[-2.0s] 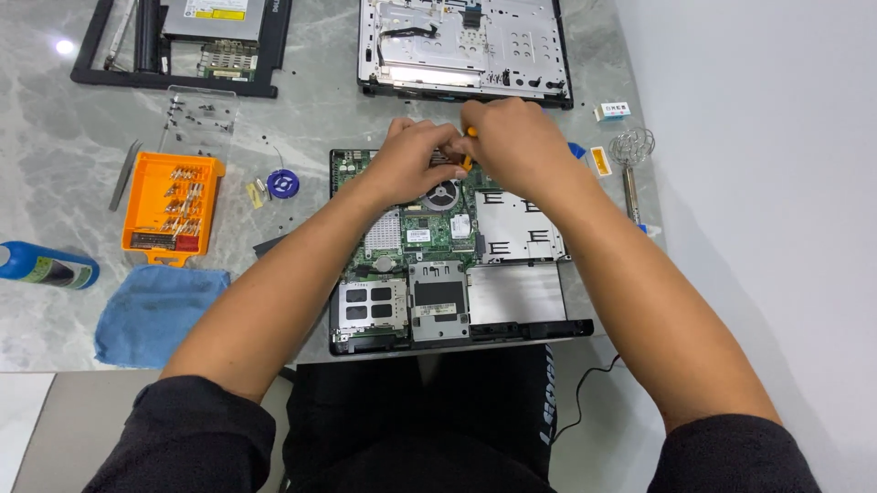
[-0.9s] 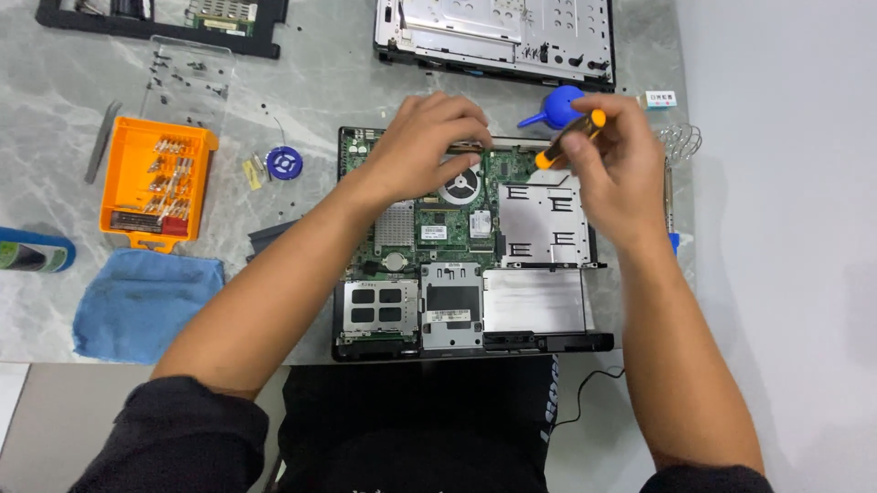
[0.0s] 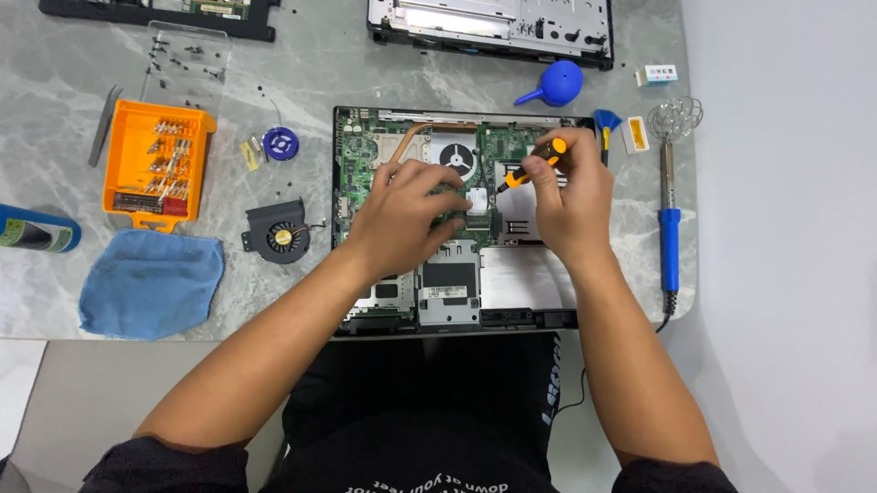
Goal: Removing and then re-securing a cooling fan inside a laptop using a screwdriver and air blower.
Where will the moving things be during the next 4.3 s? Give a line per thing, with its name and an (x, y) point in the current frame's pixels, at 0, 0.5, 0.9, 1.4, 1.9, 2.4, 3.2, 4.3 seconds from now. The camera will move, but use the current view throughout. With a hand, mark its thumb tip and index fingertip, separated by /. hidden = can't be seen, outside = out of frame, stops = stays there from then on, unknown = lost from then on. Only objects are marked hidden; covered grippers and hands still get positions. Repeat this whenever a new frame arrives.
orange and black screwdriver: (536, 163) (519, 181) (518, 181) (520, 181) (506, 185) (508, 188) (507, 193) (505, 196)
left hand: (454, 220)/(459, 211) (455, 223)/(463, 218) (456, 222)/(465, 218) (454, 221)/(465, 218) (465, 196)/(484, 165) (525, 183)/(537, 131) (486, 209)/(492, 199) (500, 212)/(481, 190)
right hand: (530, 152)/(547, 143) (508, 176)/(528, 163) (507, 178)/(528, 164) (511, 177)/(530, 164) (482, 188)/(501, 170) (506, 201)/(504, 174) (494, 195)/(508, 178) (493, 182)/(524, 177)

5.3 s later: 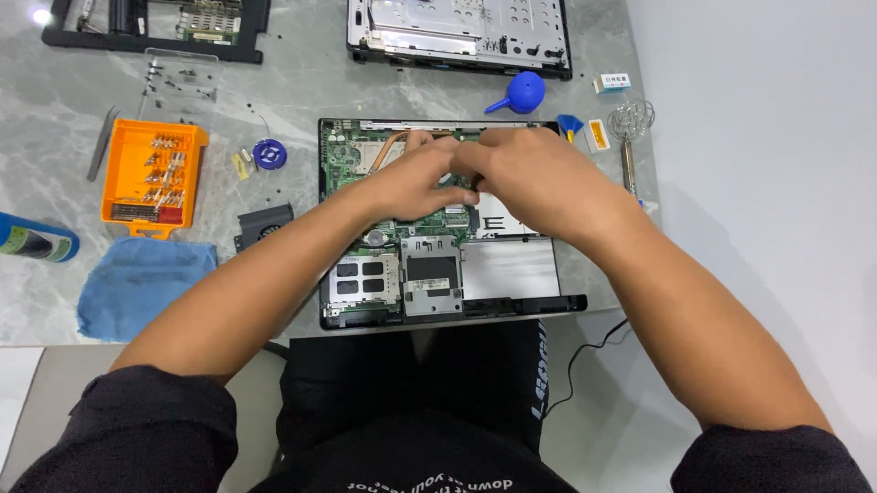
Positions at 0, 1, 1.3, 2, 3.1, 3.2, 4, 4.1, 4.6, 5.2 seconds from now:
orange and black screwdriver: (478, 182) (475, 179) (490, 178) (476, 158) (464, 160) (463, 161) (457, 162) (459, 163) stops
left hand: (481, 204)/(473, 190) (479, 206)/(471, 183) (470, 189)/(478, 179) (442, 212)/(441, 188) (441, 212)/(442, 189) (441, 213)/(440, 190) (442, 209)/(441, 184) (445, 181)/(449, 167) (454, 182)/(450, 176) (459, 186)/(453, 175)
right hand: (490, 188)/(478, 181) (475, 178)/(476, 165) (497, 179)/(487, 159) (480, 152)/(475, 138) (470, 153)/(464, 138) (466, 158)/(460, 143) (460, 163)/(449, 144) (459, 166)/(450, 152) (453, 163)/(446, 145) (462, 153)/(474, 145)

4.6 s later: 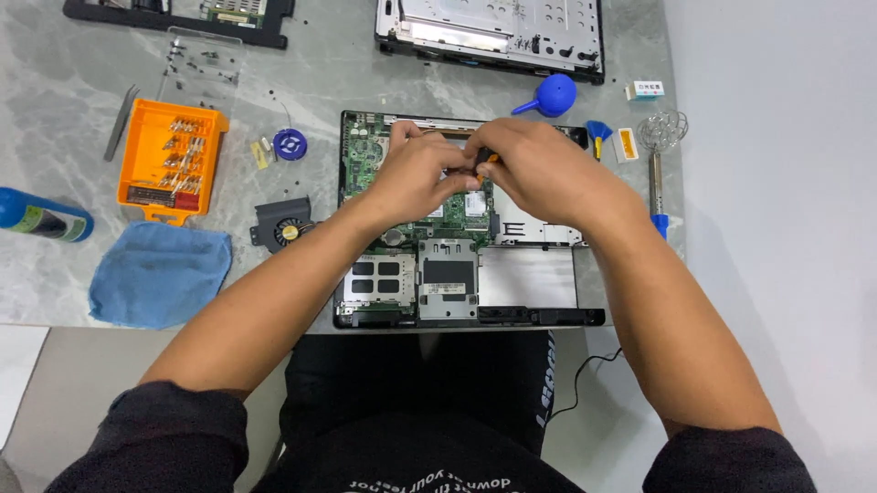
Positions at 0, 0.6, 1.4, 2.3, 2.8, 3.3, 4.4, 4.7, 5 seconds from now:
orange and black screwdriver: (485, 164) (491, 164) (490, 153) (484, 156) (485, 157) (484, 157) (516, 140) (614, 83) (594, 102)
left hand: (477, 186)/(473, 179) (483, 191)/(476, 179) (480, 186)/(471, 172) (476, 179)/(474, 166) (474, 179)/(472, 171) (481, 177)/(476, 169) (455, 176)/(465, 164) (476, 205)/(470, 163) (471, 230)/(466, 183)
right hand: (481, 168)/(474, 149) (490, 157)/(502, 151) (475, 155)/(494, 143) (495, 162)/(486, 148) (489, 162)/(483, 147) (488, 166)/(484, 149) (532, 148)/(515, 123) (634, 68)/(642, 65) (623, 86)/(620, 81)

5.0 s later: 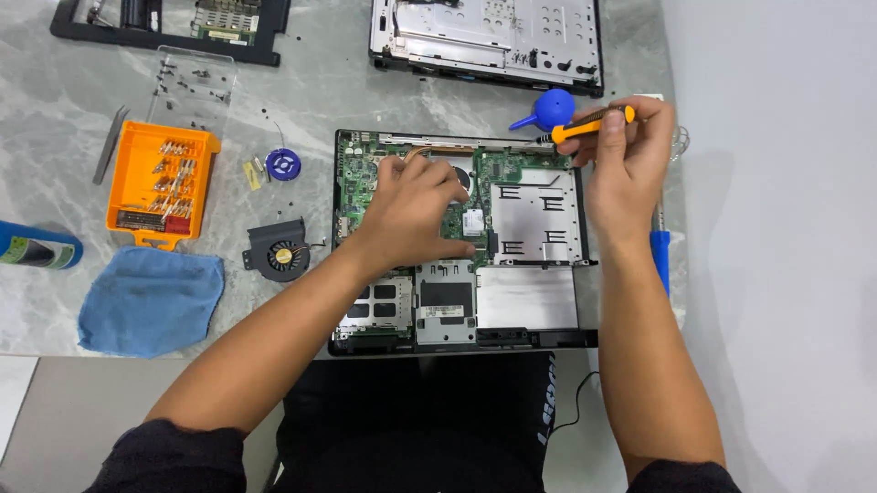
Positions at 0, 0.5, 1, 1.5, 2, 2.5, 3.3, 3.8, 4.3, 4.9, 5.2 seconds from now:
orange and black screwdriver: (592, 126) (615, 164) (585, 211) (519, 183) (512, 184) (501, 188) (499, 191) (489, 187) (474, 188) stops
left hand: (468, 251)/(461, 204) (467, 232)/(464, 209) (468, 230)/(467, 207) (462, 237)/(462, 203) stops
right hand: (621, 111)/(619, 104) (653, 156)/(648, 146) (607, 202)/(606, 188) (515, 182)/(521, 162) (516, 180)/(517, 164) (503, 185)/(506, 170) (498, 193)/(499, 172) (485, 184)/(488, 155) (479, 188)/(463, 163) (469, 182)/(476, 156) (470, 183)/(480, 159)

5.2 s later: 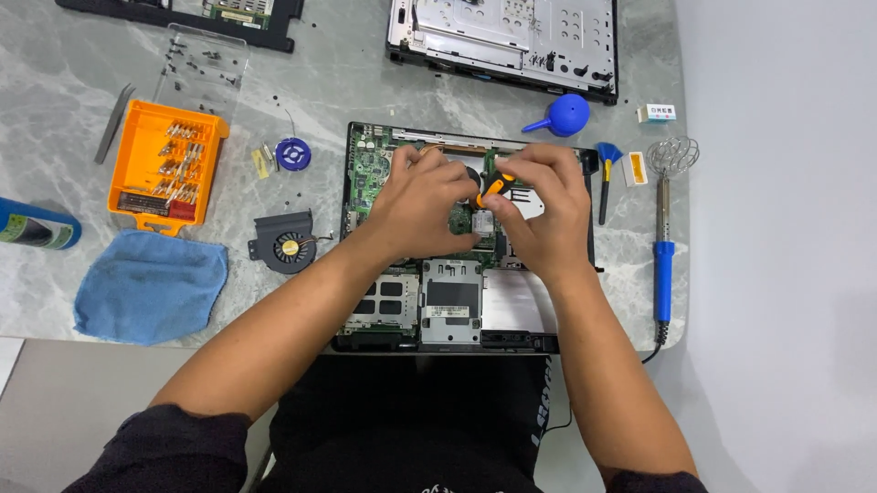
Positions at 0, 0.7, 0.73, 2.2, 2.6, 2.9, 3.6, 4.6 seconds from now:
orange and black screwdriver: (493, 188) (511, 182) (512, 182) (593, 218) (564, 231) (590, 205) hidden (485, 145)
small white-labelled circuit card with black cable: (482, 222) (482, 222) (482, 222) (491, 216) (485, 212) (471, 207) (449, 198) (447, 200)
left hand: (468, 233)/(470, 209) (468, 234)/(470, 209) (468, 235)/(470, 210) (478, 230)/(478, 205) (473, 228)/(475, 201) (457, 223)/(461, 198) (440, 212)/(442, 187) (435, 213)/(438, 190)
right hand: (489, 184)/(501, 161) (518, 173)/(526, 154) (519, 173)/(528, 154) (580, 215)/(563, 195) (540, 226)/(538, 204) (575, 202)/(568, 175) (507, 155)/(500, 144) (487, 147)/(485, 156)

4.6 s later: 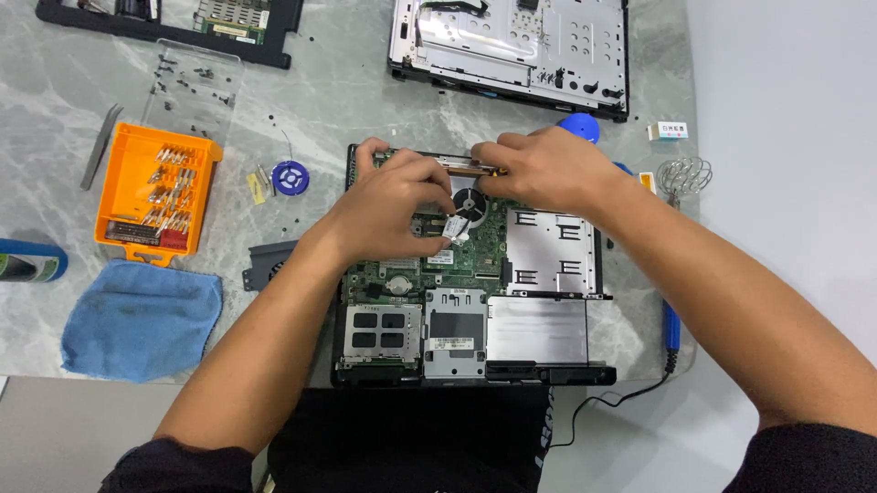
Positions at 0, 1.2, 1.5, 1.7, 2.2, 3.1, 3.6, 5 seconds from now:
orange and black screwdriver: (495, 173) (491, 172) (528, 202) (553, 222) (619, 276) (642, 297) (648, 297) (646, 308)
small white-labelled circuit card with black cable: (455, 229) (454, 228) (455, 232) (457, 235) (485, 242) (337, 141) (325, 116) (327, 120)
left hand: (442, 243)/(446, 219) (441, 246)/(442, 216) (443, 248)/(448, 219) (445, 252)/(451, 224) (471, 256)/(475, 232) (333, 166)/(319, 136) (325, 140)/(316, 116) (318, 142)/(317, 115)
right hand: (498, 174)/(495, 184) (487, 168)/(489, 180) (511, 157)/(492, 156) (529, 170)/(527, 156) (583, 277)/(589, 247) (629, 291)/(622, 277) (639, 292)/(637, 273) (635, 299)/(627, 284)

